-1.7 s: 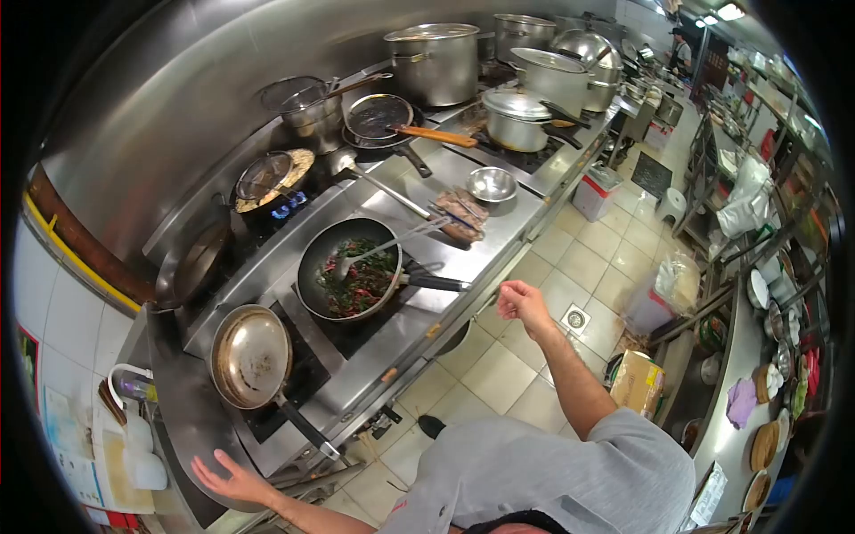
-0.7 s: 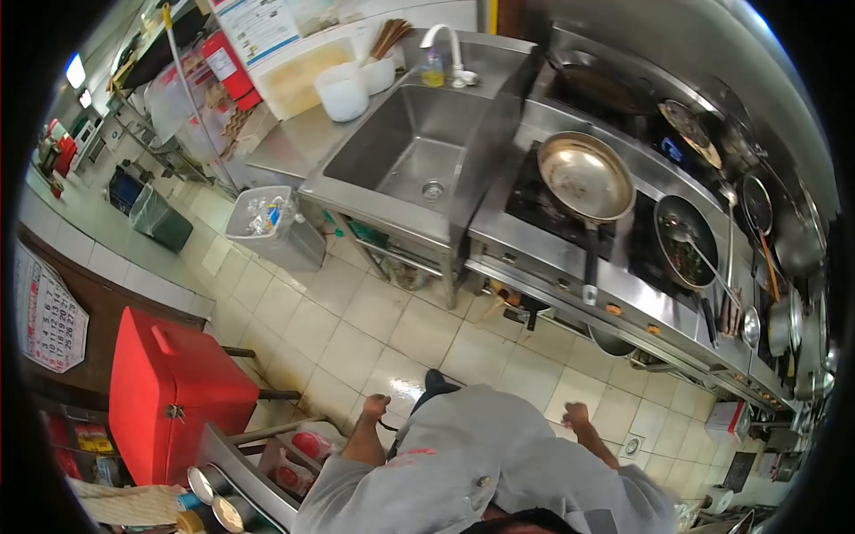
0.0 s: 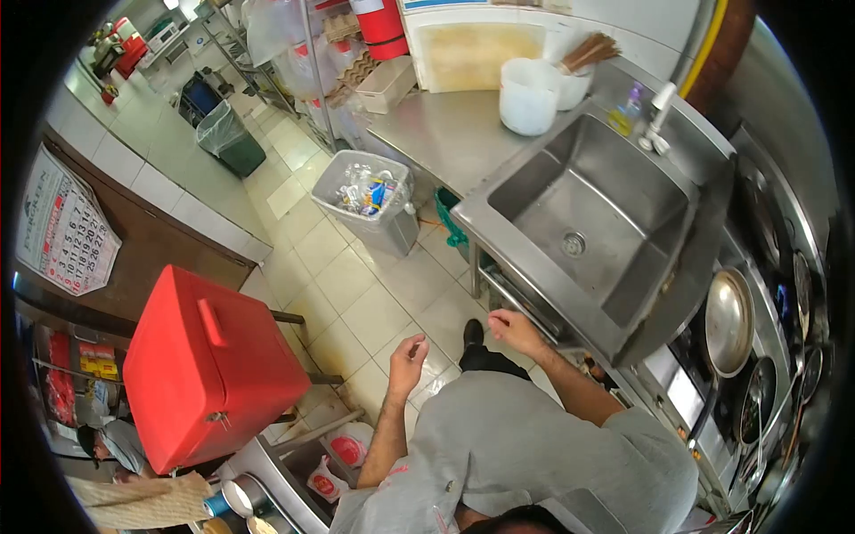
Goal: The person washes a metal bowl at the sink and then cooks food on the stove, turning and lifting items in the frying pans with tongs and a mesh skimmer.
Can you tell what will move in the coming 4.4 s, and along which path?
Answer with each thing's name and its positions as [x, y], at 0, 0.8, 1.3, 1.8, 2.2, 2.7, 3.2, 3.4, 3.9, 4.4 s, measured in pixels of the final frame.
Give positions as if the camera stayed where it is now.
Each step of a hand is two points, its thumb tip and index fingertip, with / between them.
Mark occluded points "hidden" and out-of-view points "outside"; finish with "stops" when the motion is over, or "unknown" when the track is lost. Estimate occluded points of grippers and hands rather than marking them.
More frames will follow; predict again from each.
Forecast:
left hand: [424, 346]/[422, 338] [288, 66]/[318, 65] [269, 61]/[292, 62] [346, 115]/[359, 105] [449, 175]/[473, 163] [563, 398]/[589, 399] [639, 481]/[650, 480] [655, 500]/[664, 498] outside outside
right hand: [491, 322]/[489, 320] [442, 149]/[444, 151] [428, 123]/[435, 129] [455, 155]/[463, 156] [539, 299]/[538, 304] [501, 476]/[500, 474] [554, 515]/[549, 512] [521, 528]/[515, 524] outside outside

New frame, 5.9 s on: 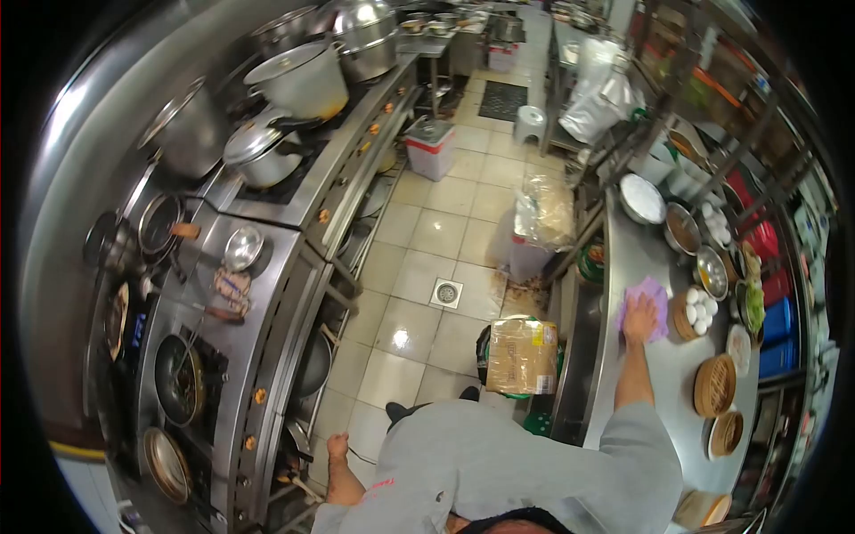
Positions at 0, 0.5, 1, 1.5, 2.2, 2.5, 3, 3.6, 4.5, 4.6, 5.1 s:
mesh skimmer with wire handle: [115, 320] [115, 320] [115, 320] [115, 320] [115, 320] [115, 320] [115, 320] [115, 320] [110, 318] [106, 316] [93, 302]
left hand: [348, 433]/[345, 437] [330, 440]/[326, 443] [302, 471]/[303, 474] [322, 491]/[325, 490] outside outside stops
right hand: [630, 300]/[644, 294] [567, 292]/[585, 281] [316, 359]/[322, 355] [200, 318]/[205, 319] [150, 365]/[154, 368] [136, 375]/[141, 375] [112, 339]/[122, 345] [115, 341]/[120, 346] [111, 341]/[111, 341] [107, 340]/[107, 340] [106, 338]/[105, 334]

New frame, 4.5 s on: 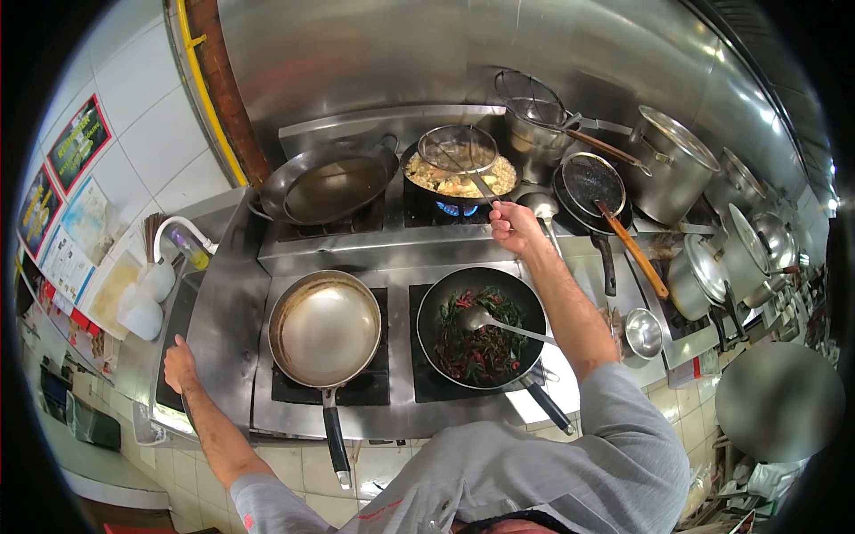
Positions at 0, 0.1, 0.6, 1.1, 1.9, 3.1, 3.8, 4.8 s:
mesh skimmer with wire handle: [461, 154] [463, 146] [470, 119] [476, 111] [464, 139] [466, 154] [485, 159] [479, 166]
right hand: [497, 204]/[499, 205] [501, 199]/[501, 199] [506, 200]/[509, 193] [560, 187]/[549, 159] [513, 210]/[510, 207] [509, 219]/[506, 216] [622, 191]/[605, 177] [601, 182]/[578, 170]

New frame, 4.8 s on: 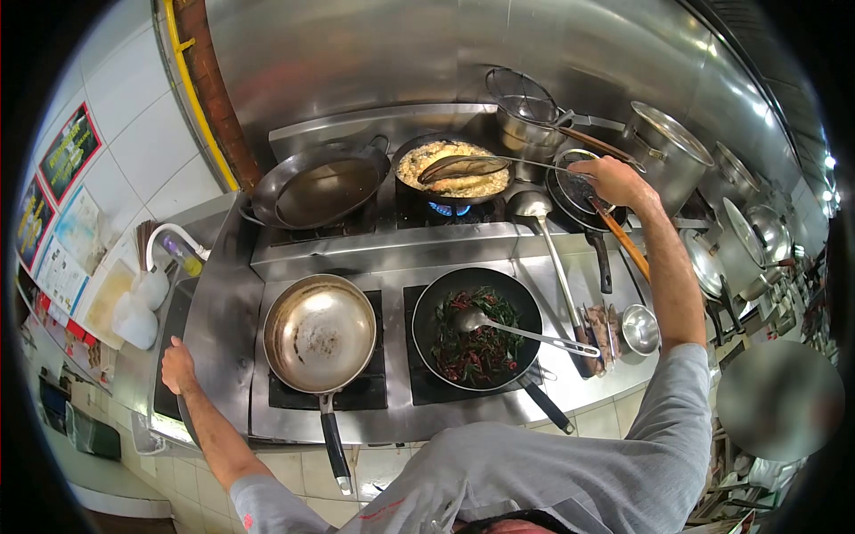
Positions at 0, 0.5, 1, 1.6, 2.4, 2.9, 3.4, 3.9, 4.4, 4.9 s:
mesh skimmer with wire handle: [472, 166] [470, 164] [470, 160] [459, 127] [452, 162] stops
metal tongs with blue grips: [597, 332] [597, 332] [597, 332] [597, 332] [597, 332] [597, 332] [597, 332] [597, 332] [597, 332] [625, 326]
right hand: [595, 180]/[572, 169] [591, 180]/[571, 169] [597, 183]/[580, 168] [546, 211]/[539, 197] [496, 219]/[495, 217] [500, 209]/[493, 218] [575, 289]/[572, 287] [601, 322]/[601, 318] [617, 336]/[616, 336] [605, 356]/[615, 344]

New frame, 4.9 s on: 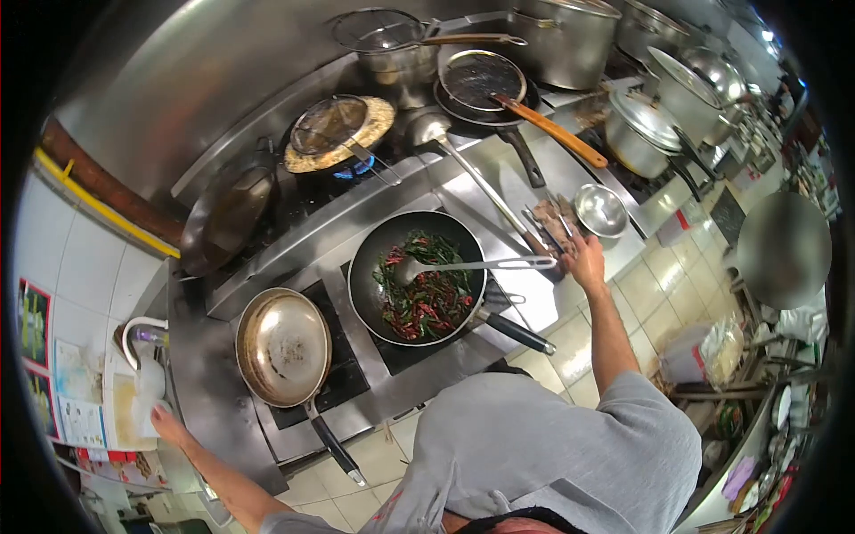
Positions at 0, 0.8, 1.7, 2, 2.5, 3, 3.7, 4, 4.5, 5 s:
mesh skimmer with wire handle: [334, 128] [334, 128] [330, 129] [315, 115] [299, 116] [297, 116] [292, 120] stops
metal tongs with blue grips: [552, 227] [587, 216] [466, 171] [387, 120] [346, 111] [333, 121] [336, 125] [329, 129] stops
left hand: [156, 399]/[155, 404] [381, 176]/[360, 186] [364, 162]/[364, 168] [341, 163]/[343, 167] [313, 173]/[315, 175] [311, 172]/[314, 173] [306, 178]/[309, 178] stops
right hand: [567, 255]/[573, 238] [599, 263]/[603, 243] [530, 222]/[538, 192] [451, 154]/[451, 128] [381, 123]/[372, 118] [368, 132]/[362, 127] [373, 131]/[360, 122] [361, 138]/[356, 128] [363, 137]/[357, 122] [367, 130]/[365, 120]

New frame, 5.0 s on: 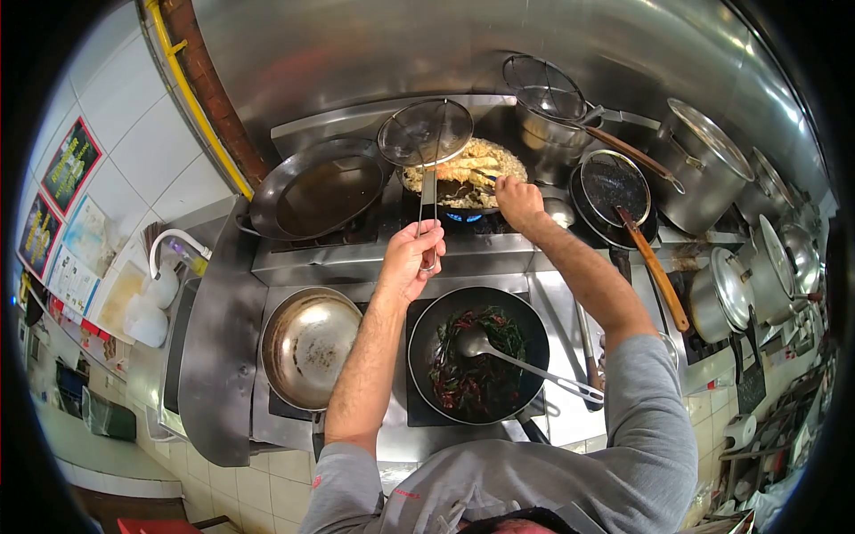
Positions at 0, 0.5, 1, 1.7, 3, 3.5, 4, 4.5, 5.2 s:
mesh skimmer with wire handle: [426, 139] [406, 122] [389, 120] [421, 134] [457, 157] [459, 164] [452, 149] [471, 154] [459, 146]
metal tongs with blue grips: [488, 180] [502, 176] [535, 177] [499, 192] [509, 188] [522, 192] [589, 211] [612, 292] [598, 290]
left hand: [439, 228]/[439, 229] [425, 216]/[426, 215] [414, 215]/[415, 217] [441, 226]/[442, 222] [480, 242]/[479, 243] [485, 244]/[483, 248] [476, 228]/[474, 232] [495, 234]/[492, 243] [483, 236]/[482, 241]
right hand: [505, 194]/[507, 182] [529, 197]/[529, 180] [547, 202]/[550, 187] [514, 200]/[511, 187] [530, 203]/[531, 197] [541, 214]/[550, 200] [592, 234]/[611, 222] [610, 319]/[631, 307] [600, 326]/[617, 308]

